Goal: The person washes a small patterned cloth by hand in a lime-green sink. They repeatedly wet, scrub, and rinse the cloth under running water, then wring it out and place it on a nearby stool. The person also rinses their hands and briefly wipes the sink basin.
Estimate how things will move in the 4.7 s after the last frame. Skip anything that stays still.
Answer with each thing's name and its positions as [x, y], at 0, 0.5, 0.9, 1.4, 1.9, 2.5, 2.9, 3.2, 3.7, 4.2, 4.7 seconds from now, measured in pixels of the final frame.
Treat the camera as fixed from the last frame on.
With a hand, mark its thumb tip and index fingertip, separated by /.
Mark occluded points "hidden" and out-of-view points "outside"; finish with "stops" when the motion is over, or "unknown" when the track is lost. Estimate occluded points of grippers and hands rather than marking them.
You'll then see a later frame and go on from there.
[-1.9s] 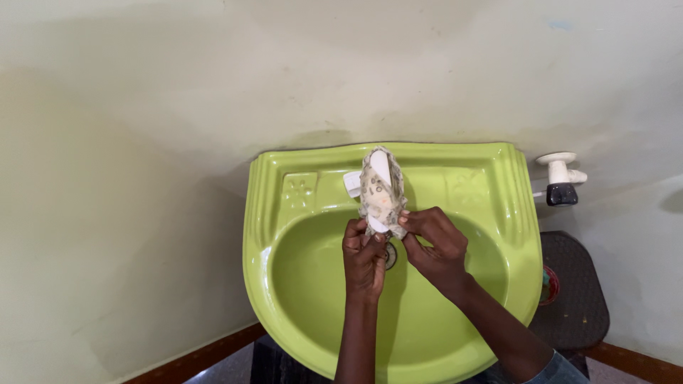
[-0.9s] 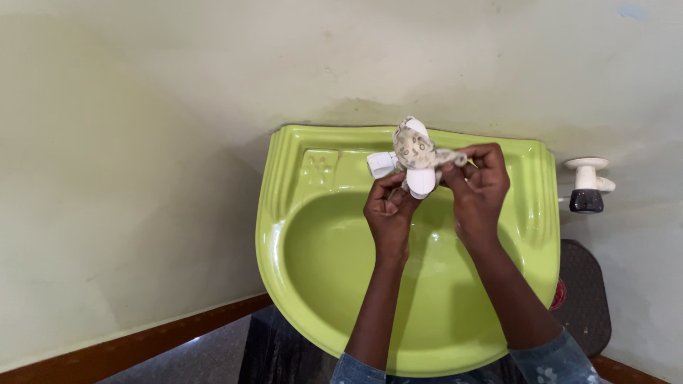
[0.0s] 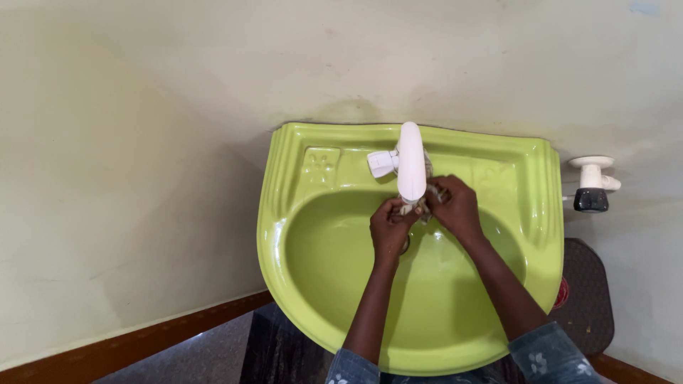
small patterned cloth: [425, 198] [411, 210] [423, 208] [444, 216] [406, 155] [424, 188] [426, 193] [417, 160] [410, 124] stops
left hand: [419, 211]/[409, 203] [396, 207]/[390, 193] [412, 218]/[398, 196] [417, 232]/[398, 209] [415, 197]/[411, 153] [406, 226]/[409, 197] [418, 229]/[410, 206] [403, 173]/[398, 159] [393, 128]/[388, 120] [390, 132]/[387, 120] [398, 139]/[396, 118]
right hand: [428, 194]/[428, 181] [438, 194]/[431, 189] [426, 213]/[435, 190] [471, 200]/[506, 178] [405, 192]/[395, 167] [447, 191]/[444, 171] [455, 202]/[443, 190] [444, 163]/[430, 141] [428, 126]/[427, 108] [438, 143]/[423, 125] [424, 129]/[426, 111]

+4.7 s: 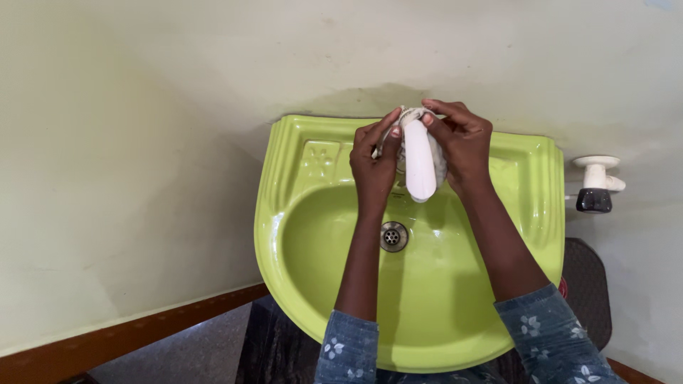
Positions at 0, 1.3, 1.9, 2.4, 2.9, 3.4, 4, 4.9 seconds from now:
small patterned cloth: [410, 117] [387, 160] [392, 145] [347, 164] [390, 158] [386, 160] [379, 161] [316, 174]
left hand: [398, 131]/[395, 110] [384, 173]/[392, 135] [379, 154]/[375, 140] [323, 182]/[322, 165] [396, 181]/[404, 162] [383, 169]/[385, 159] [385, 171]/[372, 152] [309, 198]/[294, 172]
right hand: [424, 121]/[426, 102] [402, 176]/[411, 149] [419, 143]/[429, 121] [411, 195]/[418, 182] [406, 201]/[409, 191] [393, 202]/[400, 184] [377, 191]/[386, 162] [325, 202]/[321, 178]

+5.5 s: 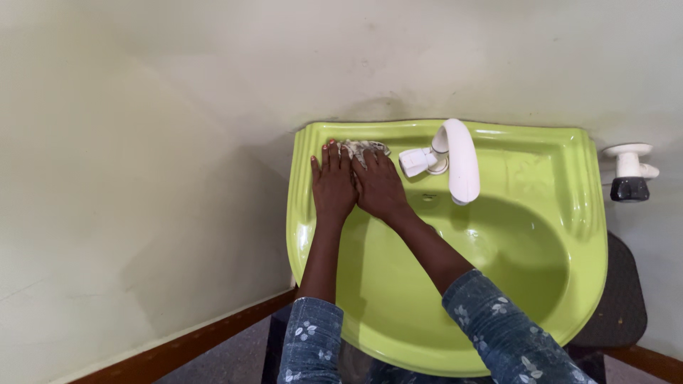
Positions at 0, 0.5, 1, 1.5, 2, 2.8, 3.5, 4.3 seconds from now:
small patterned cloth: [360, 150] [336, 191] [330, 255] [386, 294] [465, 279] [360, 249] [404, 236] [454, 279]
left hand: [353, 176]/[342, 148] [323, 222]/[327, 196] [321, 286]/[330, 257] [388, 324]/[390, 315] [463, 308]/[472, 300] [354, 269]/[353, 260] [395, 261]/[408, 240] [445, 295]/[454, 293]
right hand: [357, 180]/[355, 159] [336, 221]/[333, 209] [334, 272]/[326, 242] [413, 310]/[385, 299] [497, 284]/[484, 277] [365, 260]/[362, 246] [421, 237]/[412, 232] [474, 278]/[465, 271]

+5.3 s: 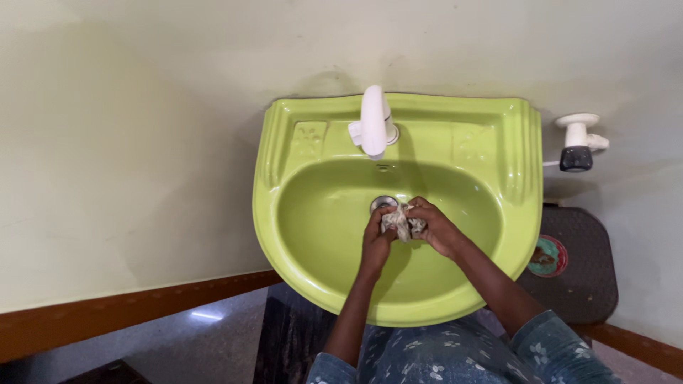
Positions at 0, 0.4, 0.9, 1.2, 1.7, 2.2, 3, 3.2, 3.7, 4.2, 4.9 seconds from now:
small patterned cloth: [402, 221] [401, 224] [390, 208] [387, 194] hidden hidden [374, 225] [383, 229] [400, 236] [421, 210] [549, 214]
left hand: [395, 228]/[396, 209] [411, 236]/[391, 207] [392, 215]/[382, 203] [381, 193]/[376, 193] [375, 186]/[377, 192] [370, 191]/[372, 208] [362, 220]/[361, 203] [367, 232]/[370, 208] [380, 247]/[385, 222] [394, 211]/[392, 206] [519, 214]/[530, 196]
right hand: [408, 208]/[407, 207] [398, 203]/[384, 211] [393, 197]/[387, 202] [386, 185]/[378, 191] [383, 185]/[381, 200] [384, 193]/[382, 210] [379, 234]/[378, 220] [387, 234]/[390, 225] [399, 238]/[395, 226] [439, 210]/[450, 203] [533, 233]/[560, 197]

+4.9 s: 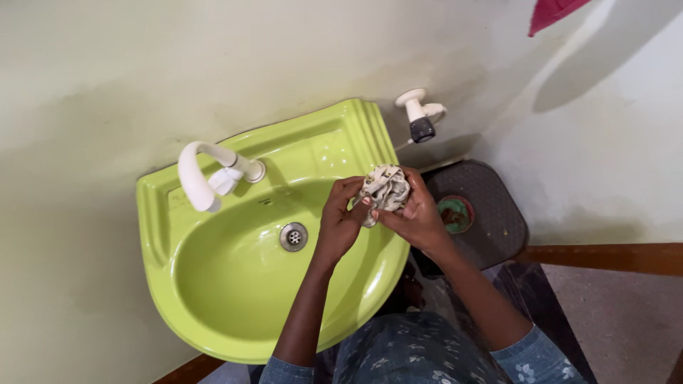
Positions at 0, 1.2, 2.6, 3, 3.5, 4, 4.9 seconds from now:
small patterned cloth: [385, 190] [548, 184] [479, 227] [474, 222] [474, 219] [494, 215] [494, 215]
left hand: [366, 200]/[368, 180] [483, 201]/[462, 190] [440, 260]/[430, 245] [435, 263]/[430, 242] [437, 263]/[432, 243] [432, 258]/[427, 236] [414, 245]/[412, 232]
right hand: [375, 212]/[386, 173] [489, 205]/[503, 186] [451, 258]/[452, 255] [439, 263]/[445, 254] [438, 263]/[448, 250] [434, 257]/[441, 239] [421, 246]/[417, 230]

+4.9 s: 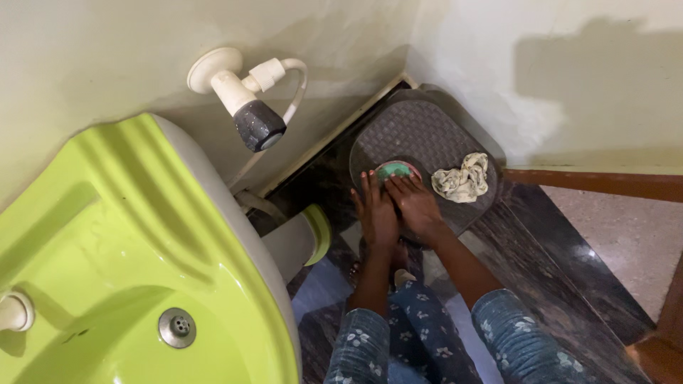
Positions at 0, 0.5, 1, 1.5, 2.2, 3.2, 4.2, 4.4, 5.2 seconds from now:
brown fibre scrubber: [395, 213] [400, 213] [368, 286] outside outside outside [10, 227] [19, 305] outside
left hand: [390, 200]/[383, 181] [406, 206]/[393, 185] [400, 199]/[391, 185] [324, 211]/[297, 184] [197, 211]/[182, 196] [157, 242]/[145, 227] [183, 136]/[173, 111] [215, 176]/[205, 152] [312, 293]/[310, 276]
right hand: [398, 198]/[388, 180] [411, 202]/[400, 188] [415, 196]/[397, 186] [318, 157]/[284, 153] [216, 188]/[186, 184] [180, 206]/[149, 210] [253, 91]/[200, 91] [286, 129]/[233, 127] [381, 264]/[319, 261]

